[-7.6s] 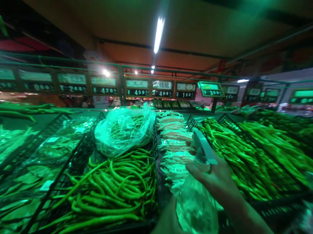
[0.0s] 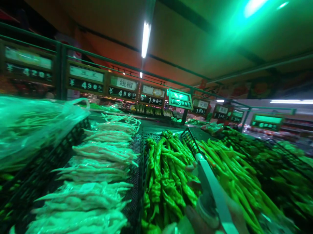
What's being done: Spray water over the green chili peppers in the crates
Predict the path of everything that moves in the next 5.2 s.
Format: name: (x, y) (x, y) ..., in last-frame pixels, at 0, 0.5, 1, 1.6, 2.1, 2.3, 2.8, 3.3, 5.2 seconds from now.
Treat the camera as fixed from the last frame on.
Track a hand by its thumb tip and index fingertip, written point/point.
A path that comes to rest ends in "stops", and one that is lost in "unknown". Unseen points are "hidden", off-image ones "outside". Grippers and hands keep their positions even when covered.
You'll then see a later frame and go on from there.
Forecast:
clear plastic spray bottle: (205, 208) (226, 210) (211, 219) (208, 211) (189, 202) (181, 208) (198, 220) outside outside
right hand: (186, 196)/(194, 167) (213, 194)/(212, 164) (200, 193)/(204, 165) (198, 184)/(198, 164) (176, 185)/(177, 160) (168, 192)/(166, 167) (188, 185)/(190, 168) (202, 198)/(205, 190) (183, 202)/(184, 173)

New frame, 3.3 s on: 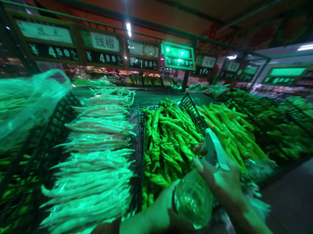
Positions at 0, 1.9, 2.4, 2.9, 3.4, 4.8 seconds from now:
clear plastic spray bottle: (200, 183) (191, 184) (175, 163) (173, 153) (178, 151) (176, 154)
left hand: outside/(191, 183) (188, 198)/(195, 192) unknown
right hand: (195, 156)/(199, 149) (175, 161)/(178, 137) (158, 145)/(158, 127) (159, 139)/(160, 120) (167, 132)/(167, 123) (162, 136)/(163, 126)

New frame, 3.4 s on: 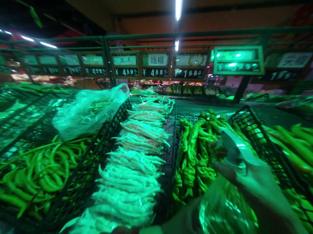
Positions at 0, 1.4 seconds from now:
left hand: (220, 229)/(224, 211) (223, 233)/(230, 220)
right hand: (214, 158)/(214, 144) (206, 162)/(207, 146)

